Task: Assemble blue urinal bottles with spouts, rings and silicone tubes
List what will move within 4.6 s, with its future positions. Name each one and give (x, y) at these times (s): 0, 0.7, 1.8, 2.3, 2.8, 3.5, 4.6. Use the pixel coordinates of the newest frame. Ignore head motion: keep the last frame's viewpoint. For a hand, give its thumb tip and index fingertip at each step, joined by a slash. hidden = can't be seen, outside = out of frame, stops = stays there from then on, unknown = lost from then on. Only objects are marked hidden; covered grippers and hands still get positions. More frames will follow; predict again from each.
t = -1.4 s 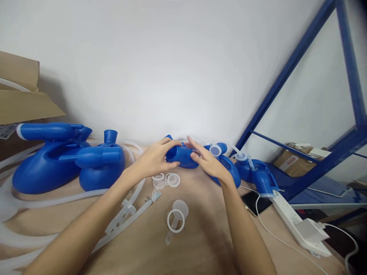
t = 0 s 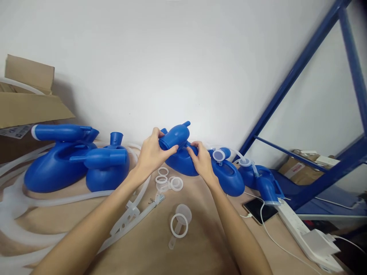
blue spout cup: (175, 136) (173, 135) (148, 131) stops
blue urinal bottle: (183, 161) (177, 159) hidden (152, 149) stops
blue urinal bottle: (228, 177) (228, 177) (228, 177) (228, 177) (217, 178) (217, 184) (220, 185)
blue spout cup with handle: (222, 154) (222, 154) (222, 154) (222, 154) (216, 156) (213, 160) (219, 161)
small white connector cap: hidden hidden (207, 148) (207, 148) (201, 153) hidden hidden
translucent lid with strap: (218, 155) (218, 155) (218, 155) (218, 155) (215, 161) (215, 166) (222, 168)
small white cap with strap: (176, 183) (176, 183) (176, 183) (176, 183) (180, 188) (183, 188) (183, 188)
left hand: (177, 145)/(164, 138) (168, 141)/(155, 134) (167, 170)/(165, 156) (173, 178)/(166, 174) (174, 182)/(174, 177) (205, 162)/(207, 151) (204, 160)/(204, 161)

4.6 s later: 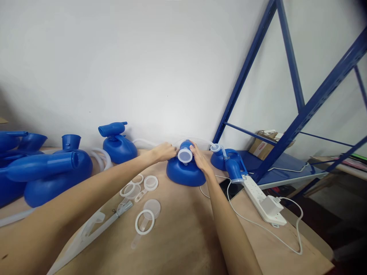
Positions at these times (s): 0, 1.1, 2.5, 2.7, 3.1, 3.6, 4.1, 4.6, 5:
translucent silicone tube: (146, 143) (153, 144) hidden hidden hidden hidden hidden hidden (153, 148)
small white connector cap: hidden (163, 151) (164, 155) (164, 154) (164, 155) (163, 156) (163, 157) (157, 150) (150, 161)
left hand: (175, 152)/(175, 152) (155, 141)/(150, 135) (169, 160)/(160, 159) (168, 161)/(160, 160) (170, 161)/(163, 159) (165, 162)/(162, 160) (170, 157)/(165, 157) (166, 146)/(157, 150) (145, 190)/(142, 186)

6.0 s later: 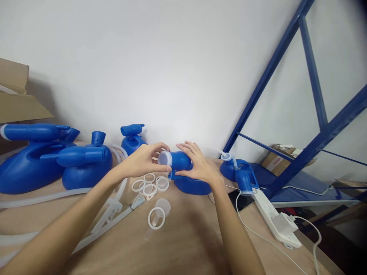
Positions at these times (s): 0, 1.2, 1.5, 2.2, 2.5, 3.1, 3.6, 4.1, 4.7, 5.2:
blue spout cup with handle: (179, 160) (188, 153) (183, 153) (179, 155) (179, 158) (177, 155) (162, 138) (168, 142) (163, 142) (190, 176)
translucent silicone tube: hidden hidden hidden hidden hidden hidden (197, 139) (202, 143) (203, 140) (221, 148)
translucent lid with strap: (165, 160) (162, 162) (161, 160) (154, 194) (154, 194) (154, 194) (154, 194) (154, 194) (154, 194) hidden
white plastic ring: (170, 160) (178, 148) (173, 147) (166, 151) (162, 156) (156, 181) (156, 181) (156, 181) (156, 181) hidden
left hand: (172, 168)/(169, 152) (165, 160)/(169, 149) (178, 163)/(178, 166) (174, 156)/(165, 156) (172, 166)/(154, 169) (171, 162)/(168, 141) (152, 138)/(149, 133) (158, 149)/(157, 136) (154, 141)/(149, 141) (190, 188)/(186, 164)
right hand: (176, 173)/(176, 145) (186, 160)/(187, 143) (179, 161)/(182, 142) (175, 163)/(178, 142) (177, 165)/(173, 146) (176, 163)/(177, 138) (193, 144)/(195, 151) (194, 139)/(187, 146) (199, 136)/(193, 139) (226, 138)/(227, 152)

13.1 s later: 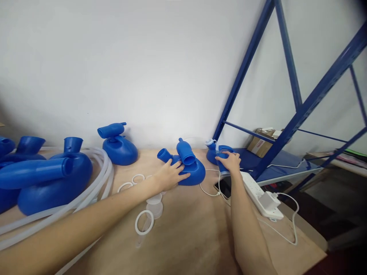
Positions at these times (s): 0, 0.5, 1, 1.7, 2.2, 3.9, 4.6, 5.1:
blue urinal bottle: (189, 172) (163, 154) (116, 157) stops
blue spout cup with handle: (185, 152) (156, 138) (148, 131) stops
blue spout cup with handle: (227, 161) (217, 150) (181, 144) (61, 135) (16, 124) (97, 132) (130, 151) (144, 145)
blue urinal bottle: (216, 155) (216, 155) (223, 156) (199, 158) stops
translucent silicone tube: (217, 146) (209, 132) (189, 120) (167, 136) (166, 130) (189, 119) (209, 146) (211, 147)
translucent lid with strap: hidden (220, 162) (174, 158) (64, 144) (48, 133) (95, 143) (108, 155) (120, 148)
left hand: (179, 180)/(190, 175) (156, 163)/(167, 154) (170, 143)/(172, 152) (90, 138)/(94, 129) (72, 122)/(74, 122) (109, 127)/(109, 133) (132, 156)/(110, 154) (130, 161)/(135, 136)
right hand: (216, 156)/(222, 152) (209, 140)/(213, 136) (188, 129)/(185, 130) (136, 125)/(134, 139) (130, 123)/(135, 130) (170, 115)/(163, 124) (180, 114)/(181, 135) (191, 114)/(190, 134)

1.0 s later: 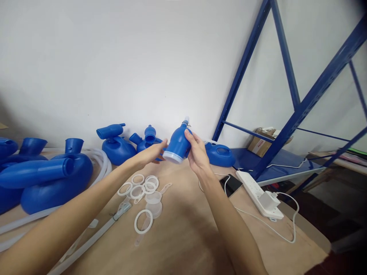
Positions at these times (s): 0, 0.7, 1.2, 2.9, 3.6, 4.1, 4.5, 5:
blue spout cup with handle: (178, 144) (61, 133) (20, 122) (95, 132) (127, 150) (142, 145) (156, 147) (166, 138)
blue urinal bottle: (220, 155) (196, 157) stops
translucent silicone tube: (187, 120) (164, 136) (163, 130) (186, 120) (206, 146) (208, 146) (207, 144) (227, 143)
translucent lid with strap: (172, 157) (65, 144) (50, 133) (95, 142) (107, 153) (118, 147) (116, 153) (138, 181)
left hand: (168, 143)/(171, 152) (90, 137)/(94, 129) (73, 122)/(74, 122) (109, 127)/(109, 134) (130, 155)/(108, 153) (128, 160)/(133, 136) (127, 160)/(116, 147) (143, 158)/(141, 154)
right hand: (185, 129)/(183, 130) (134, 125)/(132, 139) (129, 123)/(134, 131) (168, 115)/(161, 124) (177, 114)/(178, 135) (188, 114)/(188, 134) (187, 115)/(188, 134) (206, 115)/(202, 135)

